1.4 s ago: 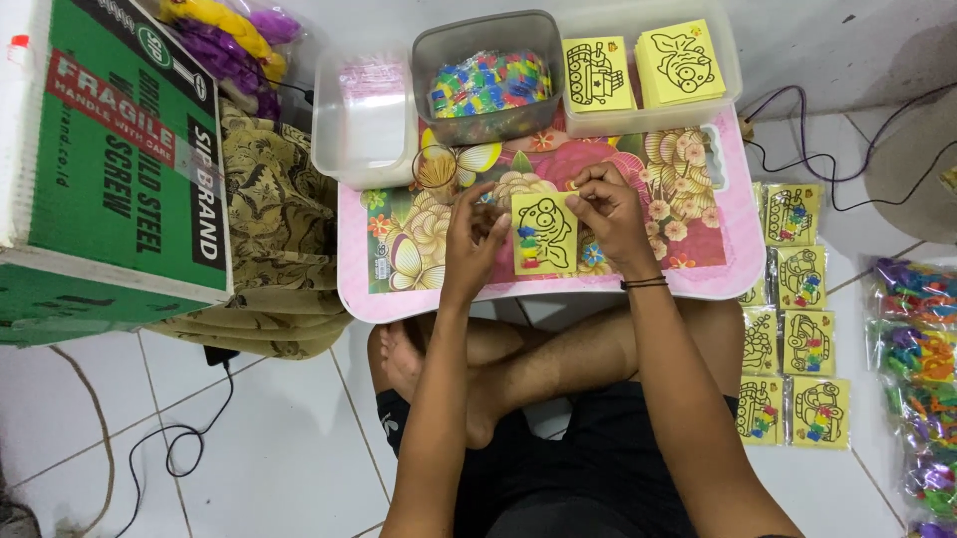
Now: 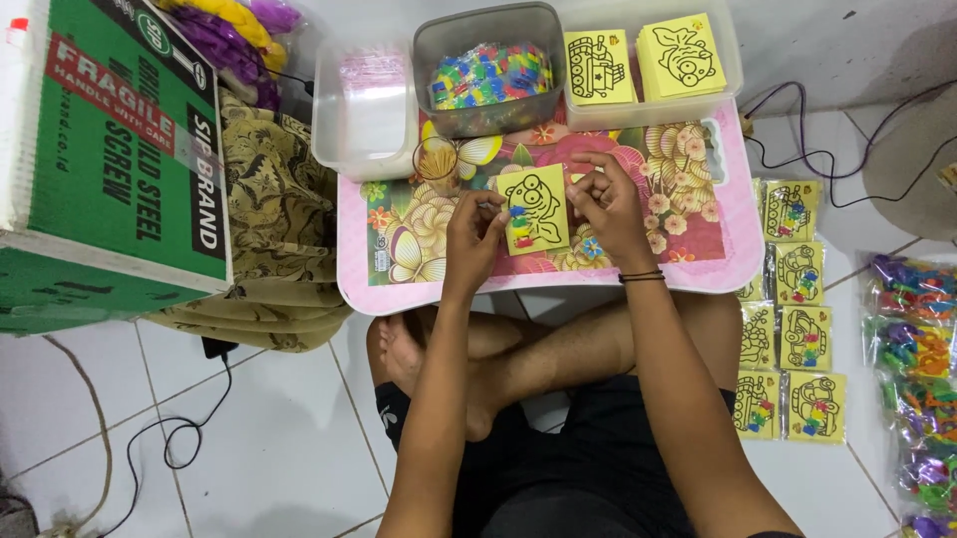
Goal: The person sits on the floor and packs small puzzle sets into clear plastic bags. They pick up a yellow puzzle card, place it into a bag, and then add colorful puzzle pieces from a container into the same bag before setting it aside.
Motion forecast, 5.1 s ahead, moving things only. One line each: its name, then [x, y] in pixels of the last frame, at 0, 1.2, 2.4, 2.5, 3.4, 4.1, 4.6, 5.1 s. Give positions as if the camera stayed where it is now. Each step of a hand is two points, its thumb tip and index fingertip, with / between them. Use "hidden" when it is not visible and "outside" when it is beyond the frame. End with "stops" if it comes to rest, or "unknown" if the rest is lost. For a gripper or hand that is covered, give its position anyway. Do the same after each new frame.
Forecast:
bagged yellow fish card set: [534, 209] [619, 191] [800, 255] [795, 235] [818, 210] [792, 210] stops
left hand: [506, 213]/[504, 204] [505, 215]/[511, 209] [501, 224]/[504, 217] [501, 220]/[503, 214] [510, 218]/[511, 211] [512, 220]/[515, 215] [503, 231]/[506, 225] [501, 231]/[505, 229]
right hand: [569, 190]/[574, 156] [655, 192]/[660, 178] [828, 267]/[841, 246] [821, 244]/[832, 220] [856, 192]/[872, 171] [505, 141]/[487, 112] [398, 149]/[393, 125] [394, 124]/[393, 115]

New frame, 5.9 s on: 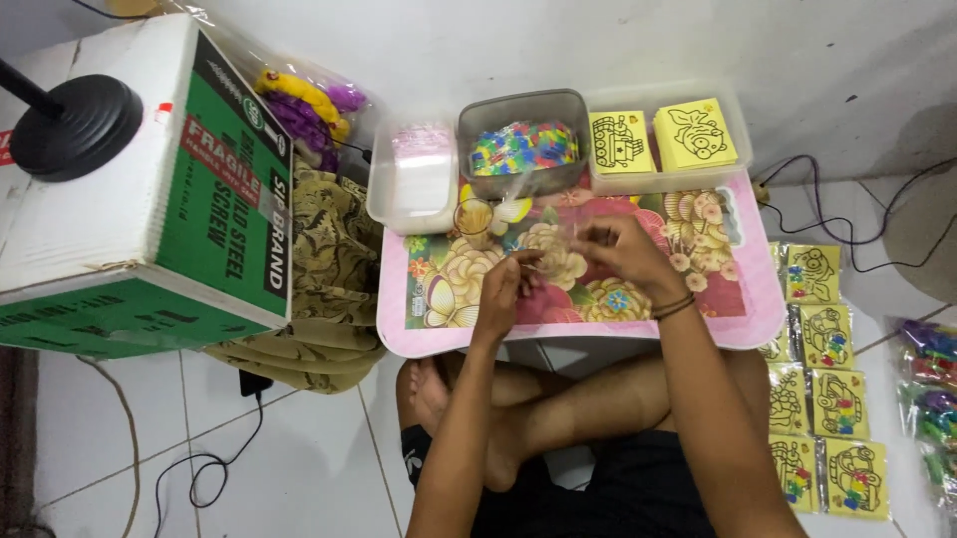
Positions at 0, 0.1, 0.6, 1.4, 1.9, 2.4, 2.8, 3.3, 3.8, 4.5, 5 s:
clear plastic bag: [538, 227] [534, 241] [560, 274] [564, 286] [562, 299] [568, 295] [563, 301] [561, 298] [558, 289] [571, 270] [570, 274]
left hand: [511, 259]/[542, 255] [528, 261]/[539, 258] [544, 272]/[542, 280] [548, 273]/[553, 275] [556, 283]/[547, 283] [554, 284]/[543, 283] [557, 284]/[543, 283] [557, 281]/[545, 284] [556, 276]/[546, 278] [559, 278]/[551, 276] [559, 282]/[552, 270]
right hand: [569, 248]/[574, 246] [573, 268]/[571, 254] [595, 262]/[576, 263] [576, 279]/[577, 273] [580, 274]/[577, 266] [603, 247]/[598, 227] [570, 285]/[569, 258] [571, 281]/[569, 267] [574, 275]/[571, 264] [592, 251]/[589, 250] [589, 254]/[583, 248]

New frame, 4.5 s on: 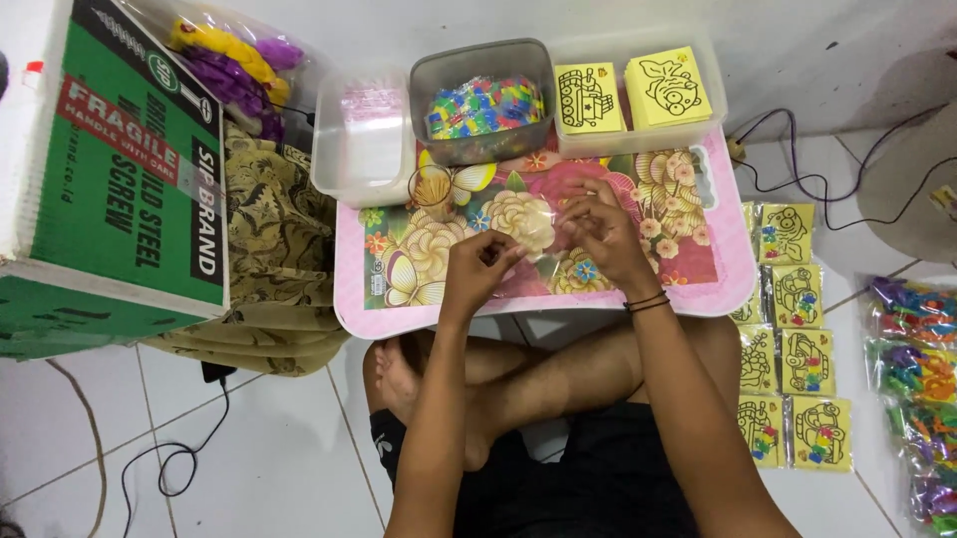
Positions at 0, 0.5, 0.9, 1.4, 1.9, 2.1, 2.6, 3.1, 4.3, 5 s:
yellow tank card: [589, 99] [589, 99] [589, 99] [589, 99] [589, 99] [589, 99] [589, 99] [584, 103] [616, 167] [626, 169]
right hand: [560, 223]/[556, 222] [557, 226]/[551, 220] [570, 216]/[563, 227] [566, 213]/[560, 224] [577, 214]/[559, 214] [596, 195]/[585, 192] [610, 115]/[632, 133] [610, 113]/[623, 128] [634, 189]/[639, 162] [644, 168]/[652, 161]

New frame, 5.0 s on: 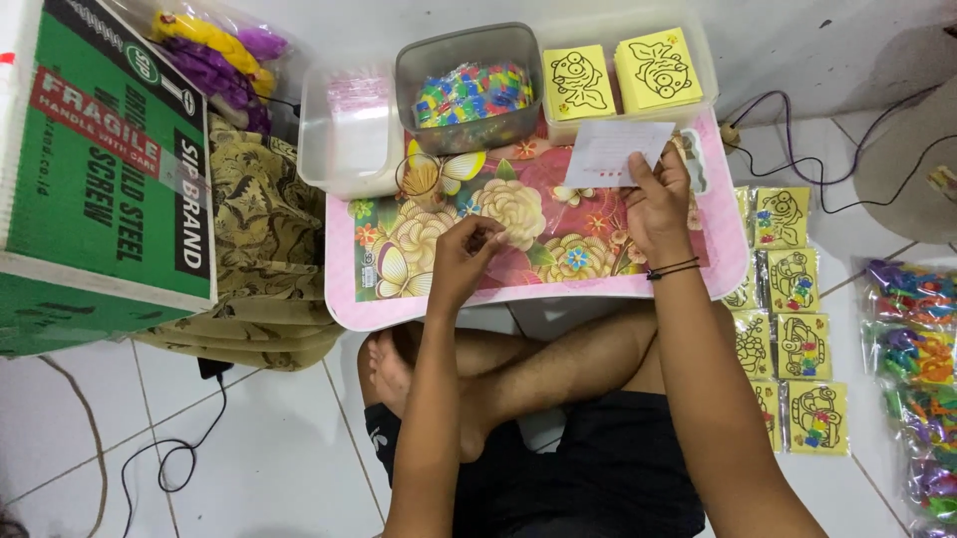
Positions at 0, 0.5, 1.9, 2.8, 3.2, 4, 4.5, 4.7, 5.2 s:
clear plastic bag: [528, 221] [527, 223] [509, 219] stops
yellow tank card: [616, 154] [588, 172] [586, 183] [592, 190] [586, 192] [581, 185] [579, 186] [579, 182] [573, 193]
left hand: [509, 239]/[503, 235] [504, 234]/[506, 234] [496, 241]/[487, 198] [485, 230]/[475, 190] [487, 224]/[492, 223] [469, 232]/[488, 215] [491, 227]/[488, 195] [495, 239]/[493, 193] [505, 254]/[509, 209]
right hand: [638, 154]/[646, 147] [609, 160]/[619, 160] [614, 160]/[613, 152] [628, 183]/[636, 154] [613, 192]/[610, 172] [592, 183]/[618, 170] [604, 181]/[624, 142] [612, 173]/[622, 136] [574, 199]/[619, 135]

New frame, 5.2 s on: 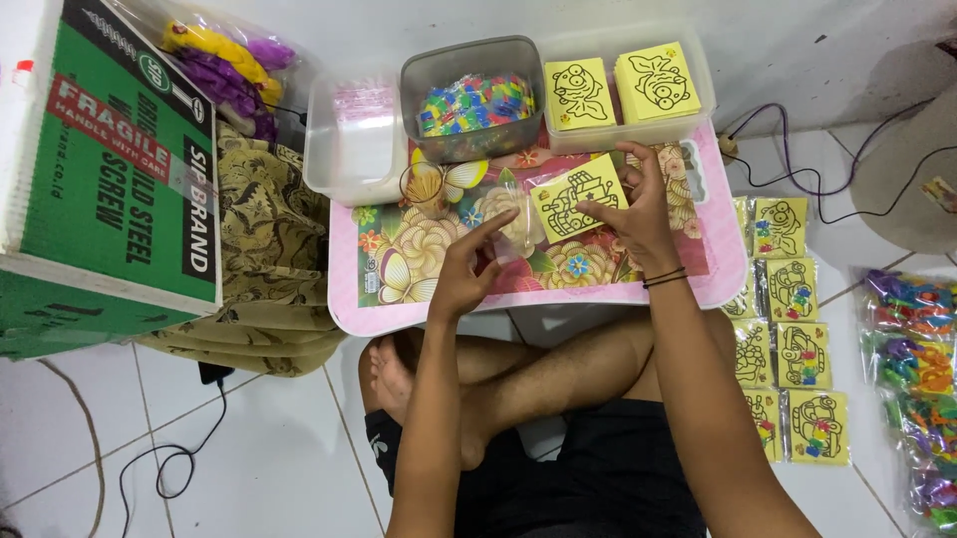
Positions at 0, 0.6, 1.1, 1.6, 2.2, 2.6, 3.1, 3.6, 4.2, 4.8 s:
yellow tank card: [579, 199] [574, 202] [575, 191] [551, 206] [533, 217] [519, 221] [511, 226] stops
left hand: [509, 260]/[513, 216] [489, 270]/[519, 227] [495, 253]/[509, 219] [502, 240]/[493, 206] [503, 245]/[485, 203] [504, 244]/[485, 199] [502, 242]/[483, 199] [499, 240]/[488, 213] [490, 236]/[478, 214] [493, 240]/[484, 225]
right hand: [577, 206]/[621, 144] [568, 214]/[588, 158] [605, 182]/[618, 147] [596, 191]/[593, 178] [574, 216]/[574, 191] [577, 219]/[569, 204] [575, 232]/[564, 218] [591, 202]/[585, 207] [604, 125]/[599, 137] [475, 123]/[470, 110]

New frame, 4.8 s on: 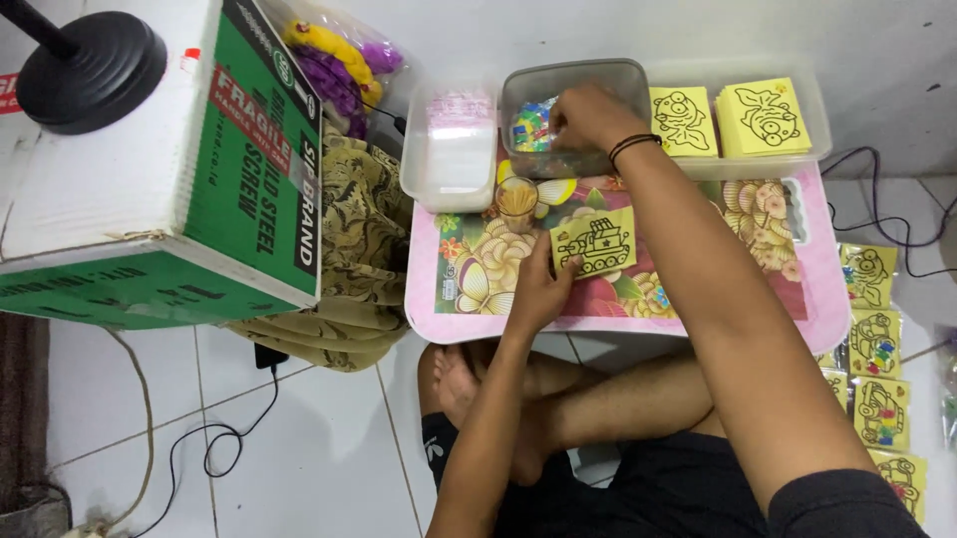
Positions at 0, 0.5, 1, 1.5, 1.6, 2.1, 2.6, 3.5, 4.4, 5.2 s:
small packet of colorful pieces: hidden [599, 123] [694, 215] [670, 228] [658, 237] [600, 246] [605, 253] [591, 258] [593, 261] [589, 266]
left hand: [579, 261]/[569, 246] [583, 264]/[574, 247] [575, 258]/[566, 236] [570, 264]/[560, 233] [569, 263]/[558, 230] [569, 261]/[561, 229] [573, 262]/[567, 236] [570, 256]/[564, 235] [573, 259]/[564, 230] [575, 263]/[561, 224]
right hand: [562, 143]/[557, 130] [597, 124]/[595, 114] [718, 212]/[722, 201] [686, 235]/[690, 219] [679, 246]/[682, 230] [635, 253]/[638, 243] [632, 254]/[633, 242] [673, 226]/[636, 252] [651, 263]/[632, 240] [650, 280]/[630, 246]

